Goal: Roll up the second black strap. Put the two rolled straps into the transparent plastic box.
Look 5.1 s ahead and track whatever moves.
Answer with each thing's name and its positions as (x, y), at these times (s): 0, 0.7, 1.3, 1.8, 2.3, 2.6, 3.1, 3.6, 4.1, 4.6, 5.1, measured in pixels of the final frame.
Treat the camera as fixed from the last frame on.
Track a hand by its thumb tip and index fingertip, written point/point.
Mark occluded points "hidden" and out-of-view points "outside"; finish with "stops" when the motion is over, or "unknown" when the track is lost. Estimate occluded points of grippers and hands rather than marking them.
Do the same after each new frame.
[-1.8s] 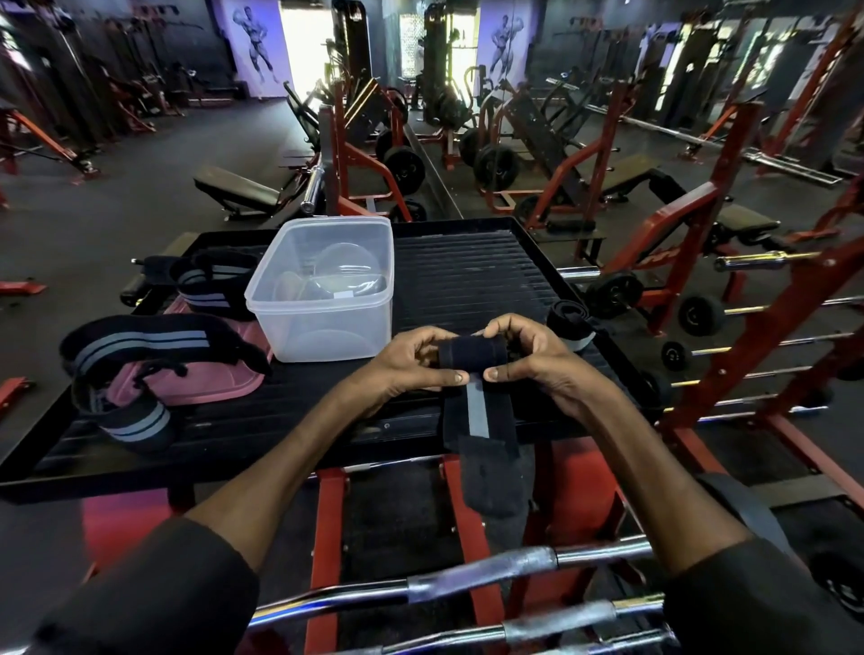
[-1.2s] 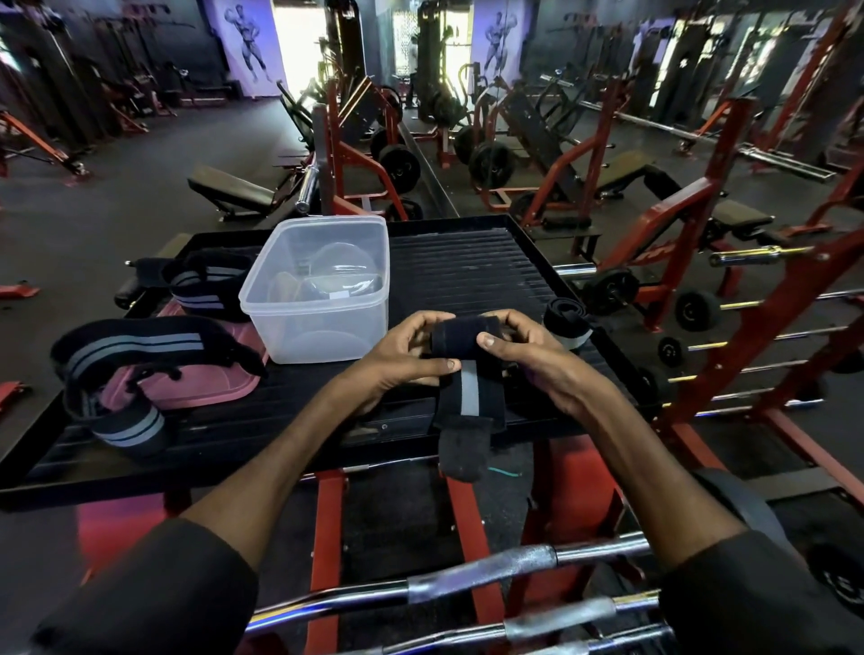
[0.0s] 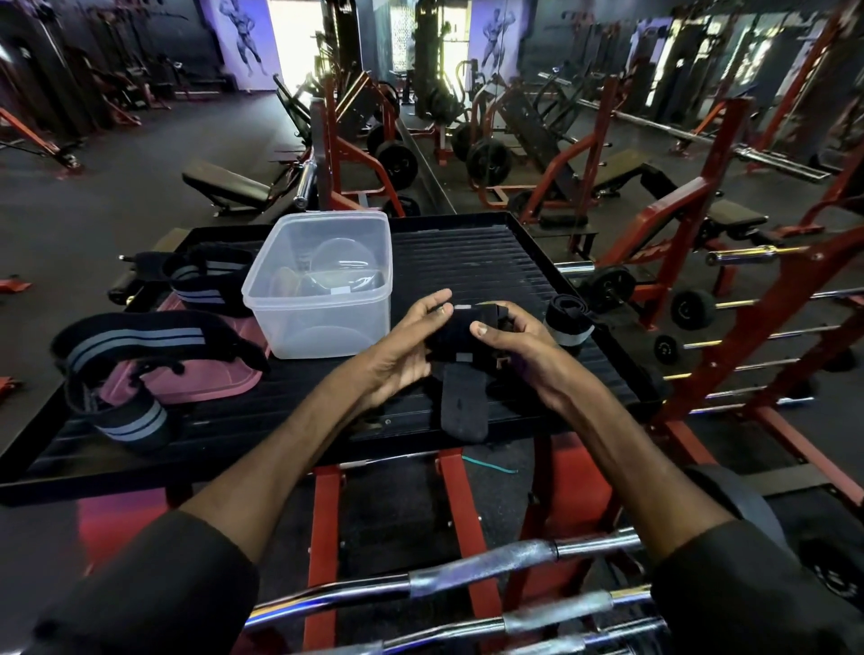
black strap with one grey stripe: (466, 346) (470, 335) (469, 325) (469, 324) (463, 323) (477, 339) (477, 340) (484, 340) (474, 318) (280, 216) (315, 270)
rolled black strap with one grey stripe: (568, 321) (568, 321) (568, 321) (568, 321) (568, 321) (568, 321) (568, 321) (566, 316) (537, 291) (363, 212) (358, 273)
left hand: (456, 317)/(457, 298) (456, 364)/(447, 317) (466, 323)/(451, 285) (457, 342)/(450, 311) (463, 356)/(445, 318) (442, 338)/(435, 307) (471, 368)/(475, 317) (489, 367)/(493, 326) (485, 352)/(478, 305) (302, 238)/(278, 209) (340, 288)/(322, 272)
right hand: (470, 330)/(469, 315) (483, 318)/(472, 294) (464, 324)/(461, 303) (472, 363)/(466, 300) (466, 332)/(471, 310) (465, 361)/(475, 331) (517, 357)/(514, 314) (545, 340)/(563, 298) (511, 317)/(530, 279) (346, 238)/(363, 195) (371, 288)/(358, 274)

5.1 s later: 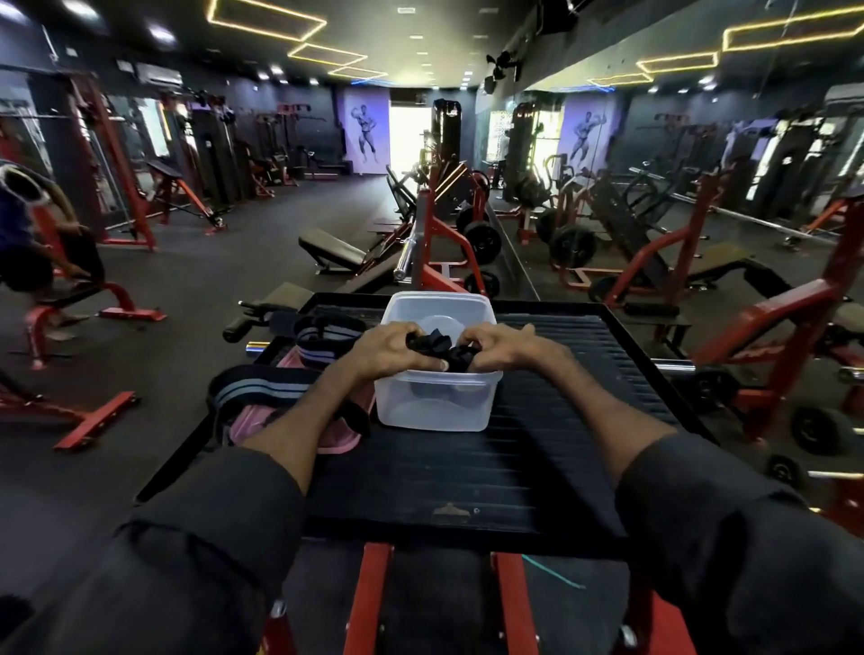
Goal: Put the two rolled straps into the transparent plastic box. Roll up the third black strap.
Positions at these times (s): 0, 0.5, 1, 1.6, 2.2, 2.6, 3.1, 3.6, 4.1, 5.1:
black strap with one grey stripe: (427, 348) (514, 352) (500, 378) stops
rolled black strap with one grey stripe: (463, 355) (548, 360) (543, 379) stops
transparent plastic box: (437, 367) (524, 367) stops
black strap with two grey stripes: (263, 396) (263, 396) (263, 396) (255, 400) (257, 399) (327, 318) (398, 396) (389, 453) (382, 454) (387, 447)
left hand: (446, 368)/(427, 348) (533, 372)/(505, 354) (494, 346)/(484, 334) (239, 343)/(251, 334) (209, 385)/(216, 366) (333, 312)/(328, 289) (396, 412)/(381, 414) (341, 396)/(337, 370) (348, 385)/(343, 348) (364, 385)/(357, 360)
right hand: (472, 370)/(460, 355) (555, 376)/(543, 358) (514, 359)/(507, 335) (274, 393)/(249, 356) (244, 364)/(258, 370) (315, 162)/(321, 163) (393, 233)/(402, 248) (384, 356)/(386, 359) (381, 365)/(382, 369) (381, 374)/(376, 349)

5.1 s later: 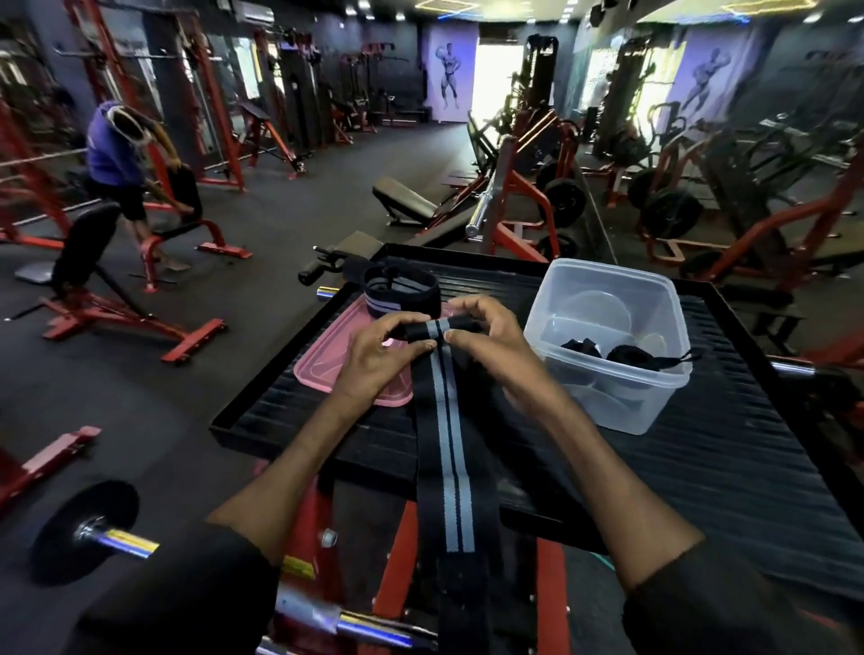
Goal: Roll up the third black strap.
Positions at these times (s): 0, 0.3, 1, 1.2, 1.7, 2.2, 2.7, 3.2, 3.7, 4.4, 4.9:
left hand: (429, 345)/(424, 318) (425, 348)/(421, 325) (422, 348)/(425, 329) (421, 353)/(426, 335) (427, 351)/(424, 327) (428, 357)/(429, 337) (428, 371)/(429, 346) (429, 380)/(431, 349) (433, 392)/(435, 362) (437, 388)/(439, 360) (441, 395)/(445, 367)
right hand: (448, 336)/(446, 308) (440, 327)/(435, 315) (448, 324)/(439, 316) (444, 337)/(439, 324) (445, 325)/(440, 314) (445, 330)/(439, 339) (456, 354)/(451, 336) (453, 353)/(452, 352) (453, 390)/(449, 360) (460, 361)/(454, 358) (463, 390)/(461, 363)

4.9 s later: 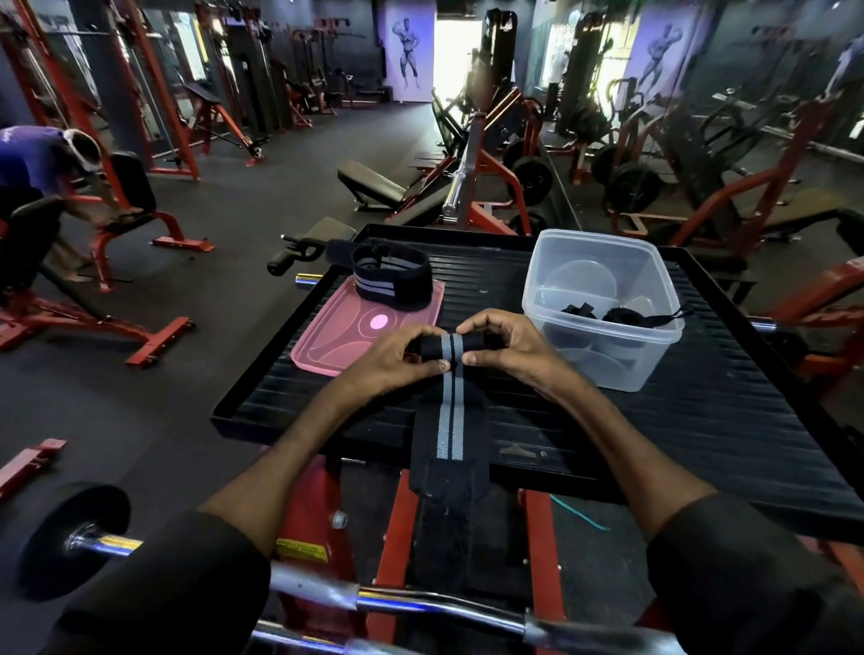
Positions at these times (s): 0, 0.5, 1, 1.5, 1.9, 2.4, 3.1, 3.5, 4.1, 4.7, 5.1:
black strap with two grey stripes: (452, 385) (450, 377) (451, 370) (464, 376) (458, 368) (465, 354) (461, 345) (462, 347) (461, 348) (465, 341) (462, 332)
left hand: (445, 368)/(446, 341) (440, 362)/(441, 326) (439, 358)/(442, 325) (449, 371)/(450, 342) (442, 368)/(441, 326) (448, 352)/(450, 329) (458, 356)/(443, 304) (457, 350)/(447, 307) (448, 370)/(443, 323) (445, 340)/(448, 316) (451, 353)/(447, 322)
right hand: (466, 362)/(462, 336) (455, 333)/(452, 328) (457, 336)/(454, 322) (470, 365)/(457, 325) (464, 334)/(453, 329) (471, 351)/(461, 313) (462, 319)/(460, 317) (461, 321)/(459, 315) (466, 326)/(454, 329) (469, 349)/(466, 311) (468, 359)/(464, 306)

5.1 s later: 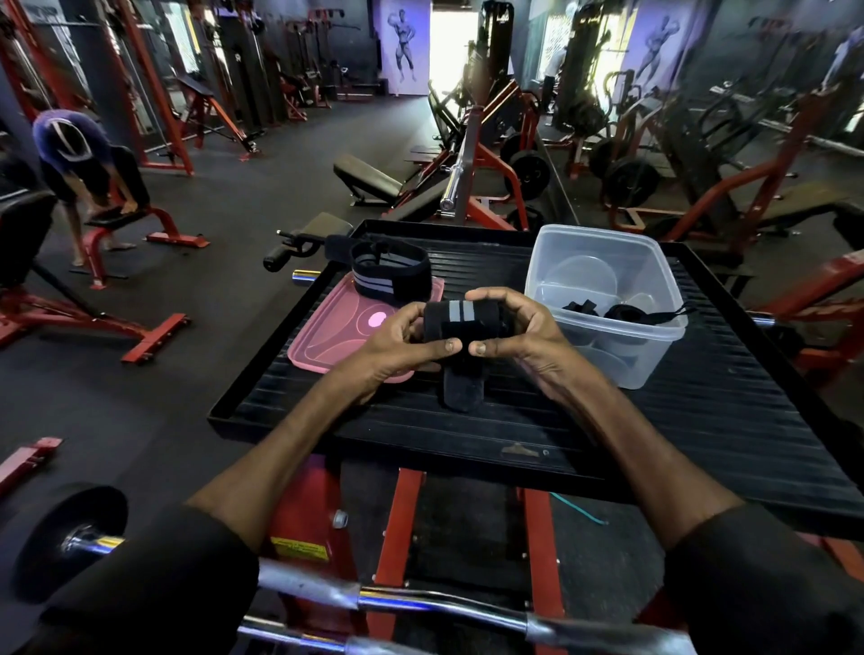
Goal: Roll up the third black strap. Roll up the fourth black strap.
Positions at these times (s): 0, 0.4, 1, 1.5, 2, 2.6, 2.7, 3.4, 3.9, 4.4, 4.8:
black strap with two grey stripes: (463, 330) (457, 332) (463, 329) (458, 331) (450, 330) (449, 344) (449, 346) (460, 353) stops
black strap with two grey stripes: (390, 270) (390, 270) (390, 270) (390, 270) (390, 270) (390, 270) (390, 270) (384, 273) (318, 261) (318, 304) (331, 279)
left hand: (452, 351)/(447, 320) (451, 363)/(439, 320) (456, 353)/(460, 325) (462, 368)/(444, 302) (464, 362)/(443, 295) (399, 315)/(383, 286) (393, 311)/(377, 281) (350, 299)/(342, 277) (302, 251)/(322, 265) (299, 287)/(304, 256) (315, 220)/(308, 196)
right hand: (470, 358)/(465, 304) (470, 324)/(456, 321) (477, 352)/(473, 303) (475, 335)/(458, 306) (452, 327)/(452, 313) (435, 368)/(439, 307) (445, 369)/(438, 303) (413, 302)/(413, 281) (373, 274)/(353, 277) (350, 279)/(344, 243) (394, 297)/(358, 271)

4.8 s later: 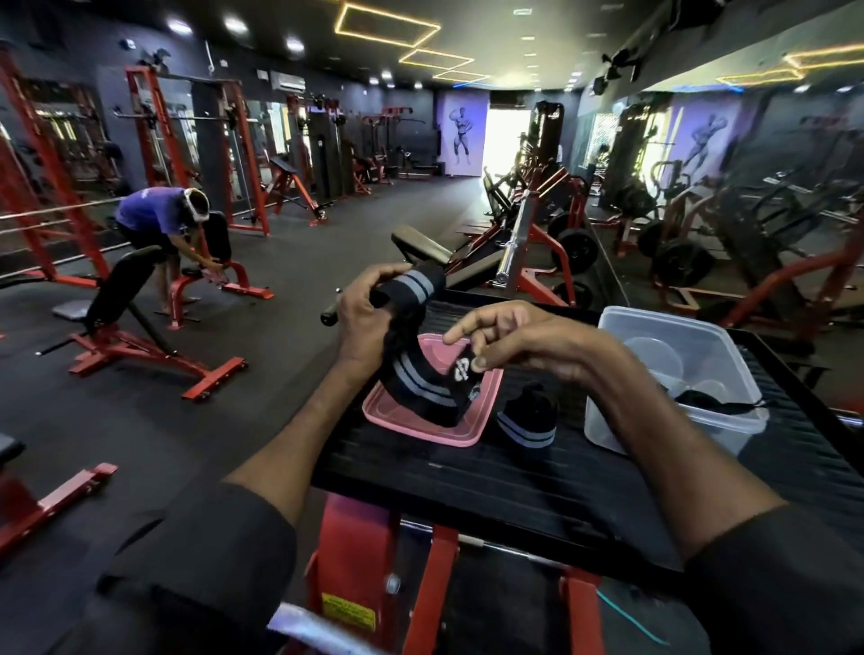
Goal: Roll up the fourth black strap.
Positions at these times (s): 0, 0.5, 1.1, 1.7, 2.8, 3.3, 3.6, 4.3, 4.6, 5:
black strap with two grey stripes: (419, 344) (448, 431) (438, 425) (441, 430) (445, 432) (447, 438) (449, 439) (430, 439) (432, 450) (433, 460)
left hand: (411, 293)/(408, 273) (447, 362)/(457, 362) (432, 360)/(434, 358) (441, 367)/(451, 360) (435, 369)/(430, 350) (437, 385)/(434, 362) (438, 389)/(436, 373) (425, 393)/(420, 361) (425, 398)/(429, 381) (427, 417)/(428, 384)
right hand: (481, 366)/(450, 341) (461, 361)/(455, 329) (445, 354)/(435, 334) (445, 344)/(443, 350) (448, 339)/(444, 352) (452, 368)/(453, 359) (457, 383)/(452, 364) (440, 366)/(439, 369) (443, 391)/(443, 376) (444, 389)/(439, 370)

